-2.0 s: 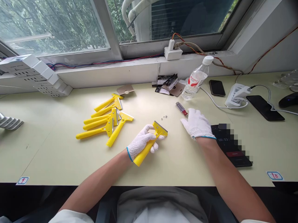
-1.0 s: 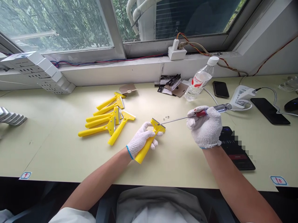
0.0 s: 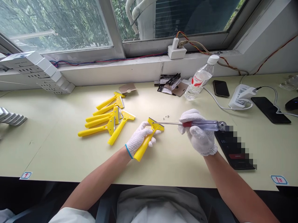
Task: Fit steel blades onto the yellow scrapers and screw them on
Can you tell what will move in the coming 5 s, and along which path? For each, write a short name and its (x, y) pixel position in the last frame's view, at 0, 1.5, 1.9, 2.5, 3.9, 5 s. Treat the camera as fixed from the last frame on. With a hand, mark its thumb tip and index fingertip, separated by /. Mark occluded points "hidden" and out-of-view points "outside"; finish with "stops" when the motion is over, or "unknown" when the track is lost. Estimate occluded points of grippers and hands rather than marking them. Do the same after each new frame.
screwdriver with red and clear handle: (189, 125) (192, 119) (190, 119) (187, 119) hidden (166, 108)
left hand: (154, 132)/(152, 126) (154, 132)/(151, 126) (152, 130)/(148, 124) (151, 128)/(146, 123) (152, 129)/(148, 124) (152, 129)/(150, 123)
right hand: (190, 128)/(182, 122) (218, 115)/(210, 111) unknown

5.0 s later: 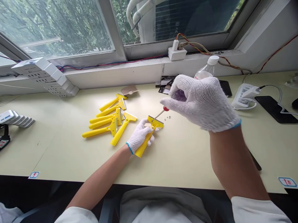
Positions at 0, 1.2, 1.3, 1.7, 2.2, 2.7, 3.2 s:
screwdriver with red and clear handle: (166, 108) (166, 106) (167, 106) (170, 106) (175, 107) (171, 104) (168, 103)
right hand: (164, 100)/(170, 98) (169, 101)/(172, 98) (171, 104)/(170, 99) (171, 98)/(177, 98) (176, 94)/(179, 97) (175, 98)/(172, 97) (173, 95)/(167, 89)

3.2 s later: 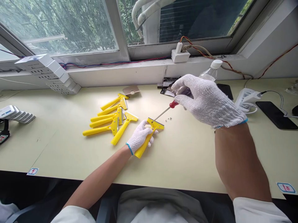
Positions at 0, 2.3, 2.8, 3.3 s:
screwdriver with red and clear handle: (173, 105) (190, 114) stops
yellow scraper: (148, 138) (134, 136) stops
yellow scraper: (102, 129) (103, 129) (93, 126) (161, 147)
left hand: (154, 131)/(153, 125) (112, 131)/(112, 126) (101, 120)/(100, 120) (161, 132)/(162, 131)
right hand: (178, 97)/(172, 91) (191, 116)/(188, 115) (168, 124)/(167, 122) unknown

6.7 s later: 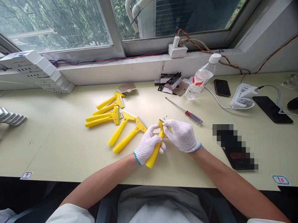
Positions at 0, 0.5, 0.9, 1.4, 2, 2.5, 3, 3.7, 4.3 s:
screwdriver with red and clear handle: (185, 111) (185, 111) (185, 111) (185, 111) (185, 111) (185, 107) (191, 109) (203, 111) (204, 112)
yellow scraper: (157, 146) (157, 146) (157, 146) (158, 148) (158, 146) (155, 143) (152, 140) (154, 142) (154, 142)
left hand: (163, 139)/(162, 128) (162, 139)/(162, 129) (162, 139)/(161, 129) (165, 144)/(165, 132) (162, 142)/(163, 131) (159, 137)/(158, 124) (156, 135)/(154, 121) (158, 137)/(156, 122) (157, 138)/(158, 125)
right hand: (166, 125)/(165, 127) (166, 125)/(166, 127) (166, 127)/(160, 124) (167, 130)/(166, 124) (185, 114)/(188, 109) (189, 111)/(190, 111) unknown

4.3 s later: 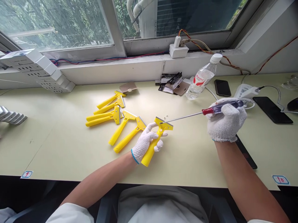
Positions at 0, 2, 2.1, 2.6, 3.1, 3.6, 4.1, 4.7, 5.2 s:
screwdriver with red and clear handle: (205, 112) hidden (190, 114) (180, 115) (185, 113) (185, 114) (171, 100) (173, 101) (181, 102)
yellow scraper: (155, 142) (145, 132) (142, 129) (136, 128) (140, 130) (141, 131) (140, 130) (140, 130) (144, 134)
left hand: (158, 137)/(159, 125) (149, 128)/(149, 115) (146, 126)/(146, 113) (141, 124)/(142, 113) (144, 127)/(145, 115) (147, 127)/(147, 117) (145, 125)/(144, 116) (144, 125)/(144, 115) (148, 129)/(148, 119)

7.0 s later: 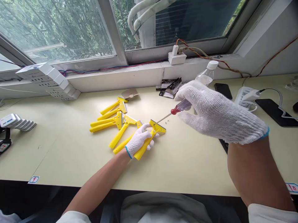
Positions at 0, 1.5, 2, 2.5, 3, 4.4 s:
screwdriver with red and clear handle: (174, 111) (175, 114) (176, 113) (201, 115) hidden hidden
yellow scraper: (149, 141) (148, 140) (149, 141) (145, 131) (145, 139) (143, 141)
yellow scraper: (106, 125) (106, 125) (106, 125) (106, 125) (106, 125) (122, 126)
left hand: (153, 135)/(154, 127) (153, 135)/(153, 127) (153, 136)/(153, 127) (146, 135)/(151, 125) (147, 142)/(149, 140) (130, 123)/(129, 118)
right hand: (180, 108)/(180, 108) (179, 111)/(181, 111) (180, 108)/(181, 103) (202, 115)/(202, 116) unknown

